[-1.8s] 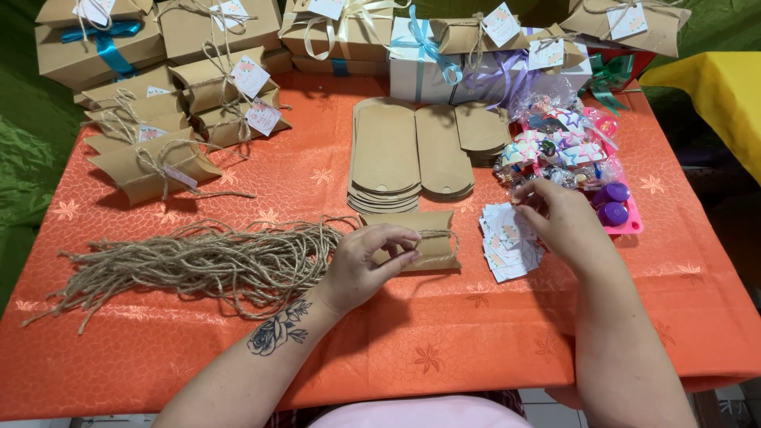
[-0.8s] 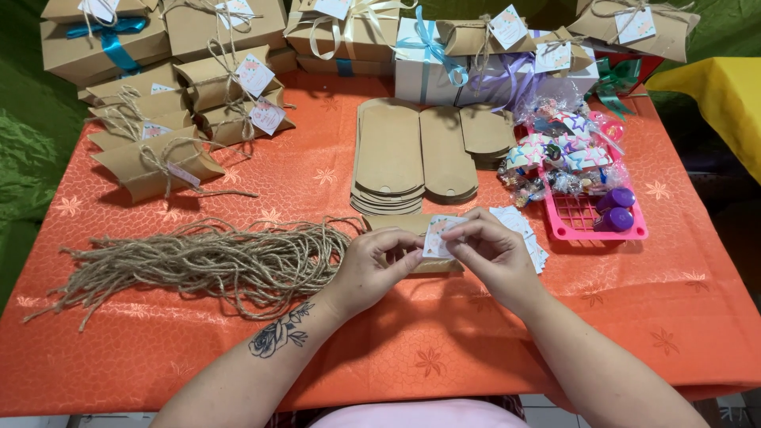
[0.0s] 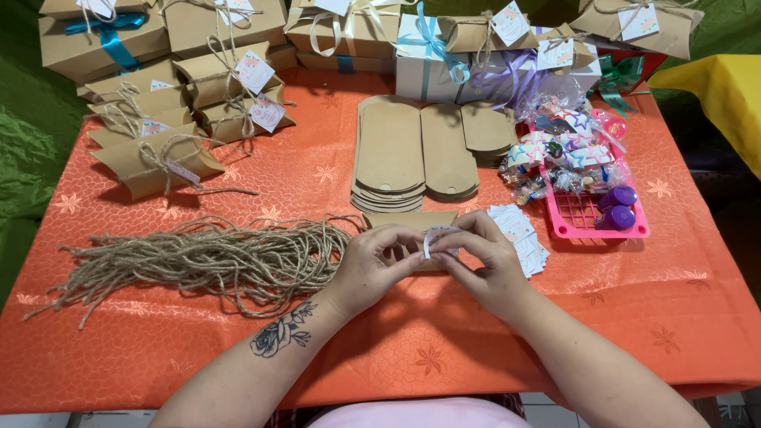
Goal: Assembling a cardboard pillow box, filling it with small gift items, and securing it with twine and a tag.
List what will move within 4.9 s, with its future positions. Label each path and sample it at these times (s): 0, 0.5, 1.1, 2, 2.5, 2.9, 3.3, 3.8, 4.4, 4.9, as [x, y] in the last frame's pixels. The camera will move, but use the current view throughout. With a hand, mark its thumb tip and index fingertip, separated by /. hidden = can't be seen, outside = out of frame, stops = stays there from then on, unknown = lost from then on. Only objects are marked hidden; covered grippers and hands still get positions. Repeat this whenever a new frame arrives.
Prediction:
white floral gift tag: [439, 241] [432, 236] [471, 232] [461, 246] [460, 233] [456, 235] [450, 234] [450, 242] stops
left hand: [427, 256]/[427, 242] [416, 247]/[416, 244] [416, 239]/[415, 238] [378, 236]/[378, 226] [378, 242]/[377, 233] [376, 242]/[376, 233] [377, 235]/[381, 228] [389, 237]/[391, 231] [393, 242]/[393, 237] [396, 245]/[394, 242]
right hand: [435, 250]/[430, 246] [475, 226]/[472, 224] [537, 215]/[538, 210] [461, 291]/[470, 236] [477, 233]/[478, 228] [475, 234]/[471, 211] [474, 237]/[463, 202] [459, 231]/[457, 226] [457, 228]/[453, 223] [454, 234]/[451, 231]

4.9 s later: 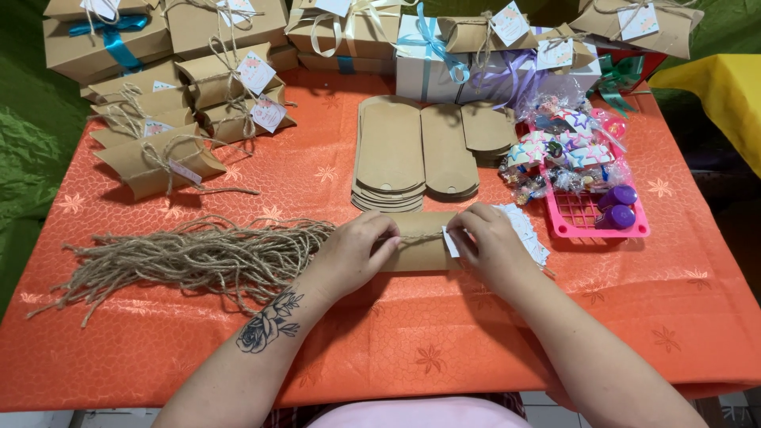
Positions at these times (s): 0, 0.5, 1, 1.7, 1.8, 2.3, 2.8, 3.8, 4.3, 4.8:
white floral gift tag: [451, 243] [443, 243] [433, 254] [432, 258] stops
left hand: [396, 244]/[394, 241] [395, 238]/[386, 238] [393, 245]/[384, 243] [416, 246]/[382, 242] [416, 247]/[383, 243] [415, 250]/[386, 244] [407, 225]/[422, 234] [414, 246]/[407, 239] [412, 237]/[414, 231] [408, 235]/[407, 234]
right hand: [454, 233]/[451, 229] [443, 234]/[444, 229] [440, 236]/[441, 232] [441, 236]/[454, 245] [447, 233]/[449, 249] [427, 230]/[419, 228] [413, 247]/[417, 240] [421, 235]/[419, 229] [424, 246]/[424, 229] [425, 237]/[424, 232]

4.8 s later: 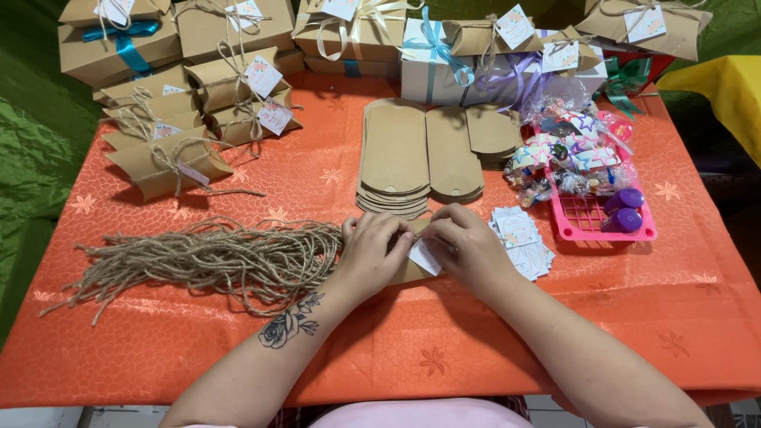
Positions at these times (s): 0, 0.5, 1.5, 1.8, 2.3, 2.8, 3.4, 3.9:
assembled kraft cardboard pillow box: [410, 253] [410, 253] [410, 253] [410, 253] [410, 253] [410, 253] [414, 257] [404, 214]
white floral gift tag: [424, 257] [424, 257] [424, 257] [424, 257] [424, 257] [424, 257] [423, 234] [431, 225]
strand of jute twine: [417, 235] [422, 239] [421, 242] [418, 248] [412, 247] [411, 251] [417, 253] [408, 218]
left hand: [411, 237]/[410, 236] [416, 246]/[417, 239] [413, 245]/[413, 238] [403, 243]/[404, 238] [392, 233]/[394, 229] [391, 229]/[394, 227] [394, 265]/[379, 232] [381, 224]/[367, 194]
right hand: [428, 240]/[427, 235] [424, 249]/[431, 249] [441, 246]/[449, 249] [448, 261]/[459, 263] [458, 273]/[466, 274] [450, 293]/[455, 292] [430, 234]/[429, 202] [449, 224]/[450, 222]

